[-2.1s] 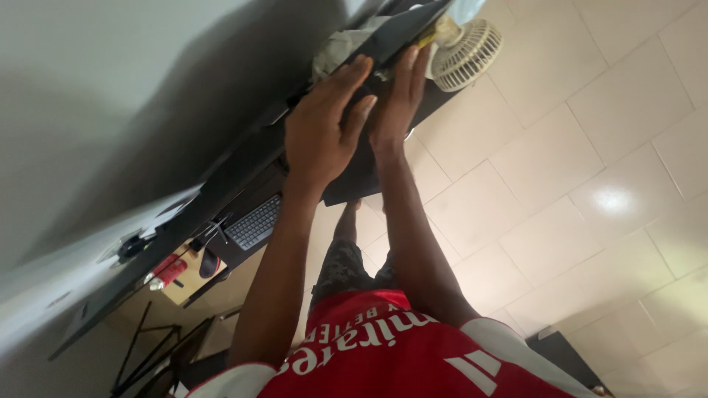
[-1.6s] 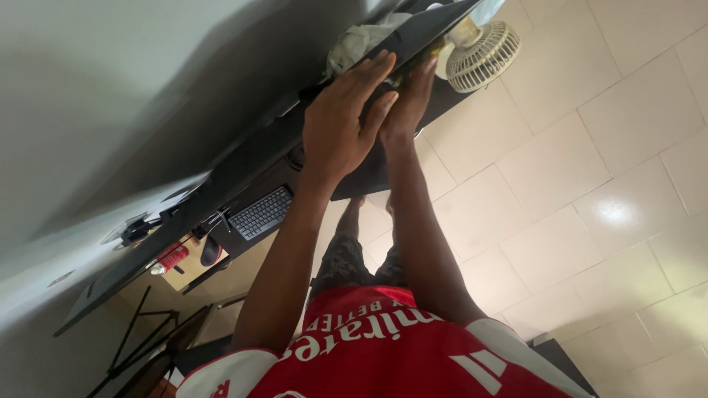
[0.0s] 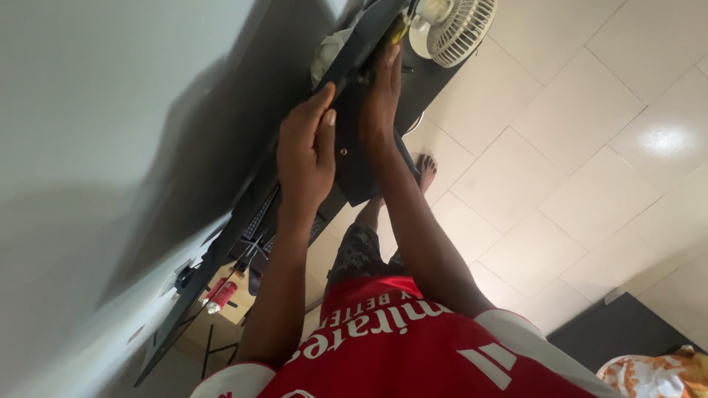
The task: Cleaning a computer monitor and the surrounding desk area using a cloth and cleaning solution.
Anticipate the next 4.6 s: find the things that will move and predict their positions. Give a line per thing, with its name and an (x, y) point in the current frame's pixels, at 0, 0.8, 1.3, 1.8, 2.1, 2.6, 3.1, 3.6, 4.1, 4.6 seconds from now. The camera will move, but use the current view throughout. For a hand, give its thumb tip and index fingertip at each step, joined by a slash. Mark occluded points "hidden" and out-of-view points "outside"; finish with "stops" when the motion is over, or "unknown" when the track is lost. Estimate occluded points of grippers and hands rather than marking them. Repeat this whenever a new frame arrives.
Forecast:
yellow patterned cloth: (396, 33) (367, 65) (374, 53) (371, 67) (356, 81) (376, 61) (371, 70) (350, 97) (377, 62) (369, 76)
left hand: (332, 118)/(330, 89) (312, 136)/(314, 110) (313, 135)/(314, 111) (323, 137)/(322, 107) (328, 139)/(322, 106) (331, 137)/(325, 104) (327, 130)/(322, 104) (339, 105)/(324, 106) (333, 110)/(325, 109) (331, 109)/(321, 110)
right hand: (397, 50)/(390, 28) (356, 92)/(373, 59) (370, 80)/(376, 50) (368, 83)/(368, 64) (343, 110)/(363, 79) (367, 84)/(382, 57) (366, 87)/(369, 69) (337, 121)/(342, 100) (374, 84)/(379, 59) (370, 86)/(365, 68)

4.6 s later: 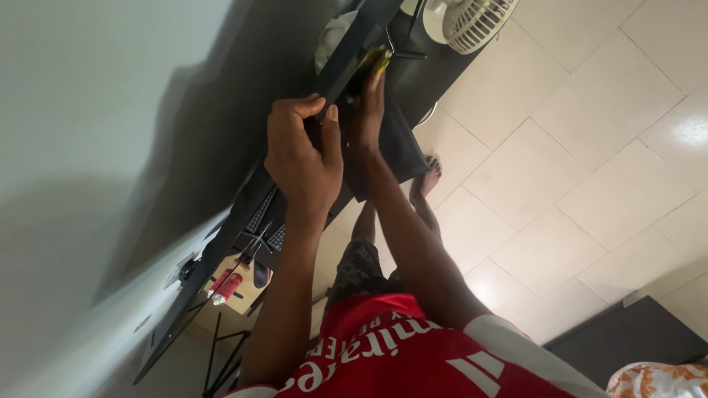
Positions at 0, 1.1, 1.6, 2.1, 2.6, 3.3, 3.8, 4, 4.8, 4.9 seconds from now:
yellow patterned cloth: (378, 65) (383, 61) (369, 80) (367, 81) (377, 68) (362, 85) (410, 21) (391, 46) (417, 6) (415, 8)
left hand: (330, 107)/(319, 108) (335, 107)/(324, 106) (334, 107)/(322, 106) (335, 106)/(323, 105) (334, 104)/(322, 103) (337, 105)/(324, 102) (339, 104)/(326, 101) (344, 104)/(330, 101) (349, 100)/(331, 95) (348, 99)/(331, 94)
right hand: (378, 76)/(374, 56) (383, 82)/(379, 56) (368, 89)/(361, 71) (348, 106)/(369, 72) (372, 78)/(374, 56) (350, 107)/(354, 86) (412, 43)/(408, 22) (380, 76)/(398, 44) (405, 38)/outside (400, 36)/(427, 3)

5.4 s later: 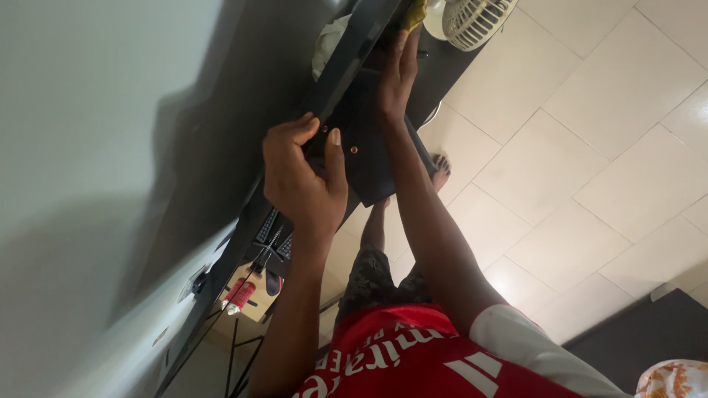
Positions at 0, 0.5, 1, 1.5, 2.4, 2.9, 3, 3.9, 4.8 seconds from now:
yellow patterned cloth: (414, 15) (415, 15) (407, 28) (405, 35) (409, 31) (401, 55) (401, 64) (385, 109) (469, 178)
left hand: (333, 129)/(313, 124) (332, 132)/(313, 129) (332, 127)/(315, 124) (329, 132)/(310, 129) (324, 131)/(310, 138) (308, 134)/(301, 143) (308, 140)/(302, 146) (312, 130)/(301, 118) (481, 171)/(469, 158)
right hand: (402, 40)/(417, 11) (417, 32)/(399, 20) (396, 52)/(408, 27) (414, 40)/(386, 50) (413, 28)/(396, 28) (402, 52)/(399, 34) (400, 52)/(391, 44) (403, 98)/(376, 85) (488, 163)/(456, 151)

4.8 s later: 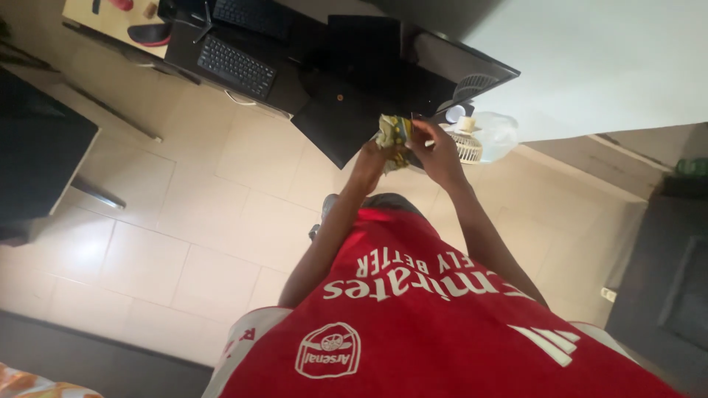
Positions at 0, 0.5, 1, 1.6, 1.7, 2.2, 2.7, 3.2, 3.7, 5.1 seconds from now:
yellow patterned cloth: (394, 140) (422, 144) (435, 135) (450, 71) (459, 58) (450, 39) (470, 50) (431, 48) (433, 36) (447, 47)
left hand: (399, 147)/(401, 140) (411, 143)/(406, 133) (431, 144)/(415, 131) (452, 80)/(433, 71) (463, 72)/(444, 65) (461, 52)/(436, 47) (486, 64)/(463, 54) (438, 56)/(418, 53) (442, 44)/(420, 40) (463, 54)/(437, 50)
right hand: (410, 143)/(414, 122) (436, 145)/(435, 135) (466, 123)/(456, 113) (490, 52)/(477, 45) (492, 54)/(481, 46) (494, 47)/(478, 39) (487, 43)/(465, 32) (483, 43)/(463, 30) stops

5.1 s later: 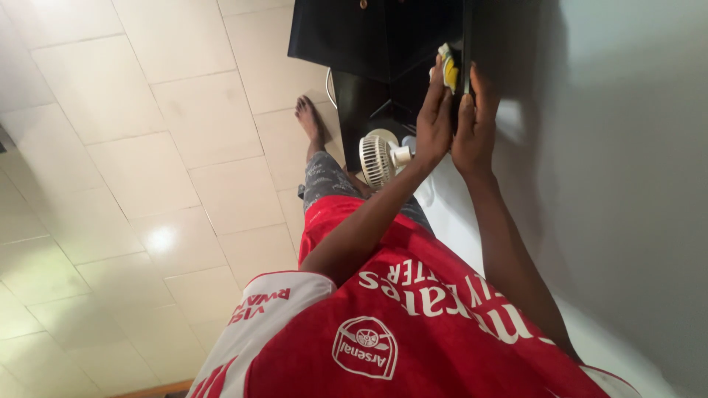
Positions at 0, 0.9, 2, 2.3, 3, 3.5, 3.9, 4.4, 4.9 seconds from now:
yellow patterned cloth: (448, 70) (425, 116) (348, 105) (349, 106) (339, 94) (312, 102) (344, 45) (356, 44) (348, 38)
black leather bag with handles: (352, 31) (352, 31) (334, 7) (335, 28) (330, 20) (320, 22) (323, 10) (311, 15) (312, 10)
left hand: (448, 93)/(440, 61) (416, 117)/(422, 106) (299, 56)/(295, 50) (291, 49)/(274, 33) (288, 43)/(287, 39) (266, 34)/(274, 41) (296, 41)/(300, 41) (266, 11)/(283, 25) (288, 33)/(283, 21)
right hand: (467, 99)/(474, 69) (464, 96)/(473, 71) (359, 86)/(352, 95) (362, 98)/(353, 95) (352, 89)/(348, 84) (312, 84)/(313, 92) (348, 34)/(358, 24) (360, 33)/(383, 29) (351, 20)/(370, 13)

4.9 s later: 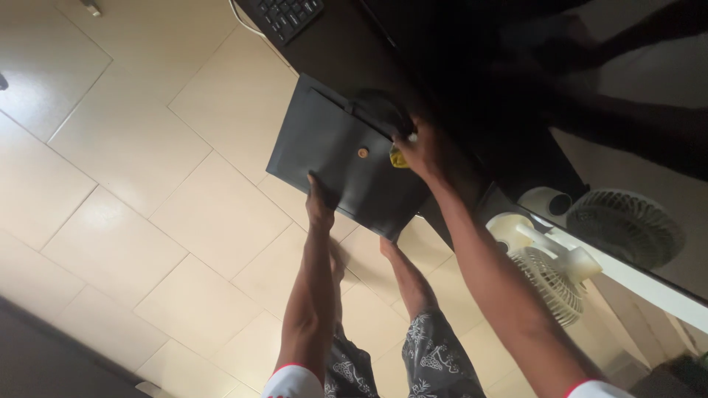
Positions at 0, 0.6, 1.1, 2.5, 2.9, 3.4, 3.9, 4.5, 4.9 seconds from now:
yellow patterned cloth: (399, 155) (366, 309) outside hidden hidden hidden hidden hidden hidden
black leather bag with handles: (347, 160) (323, 219) outside hidden hidden hidden hidden hidden hidden
left hand: (329, 189)/(314, 173) (313, 194)/(329, 189) (292, 306)/(313, 290) outside unknown
right hand: (391, 134)/(409, 112) (326, 299)/(342, 275) outside unknown

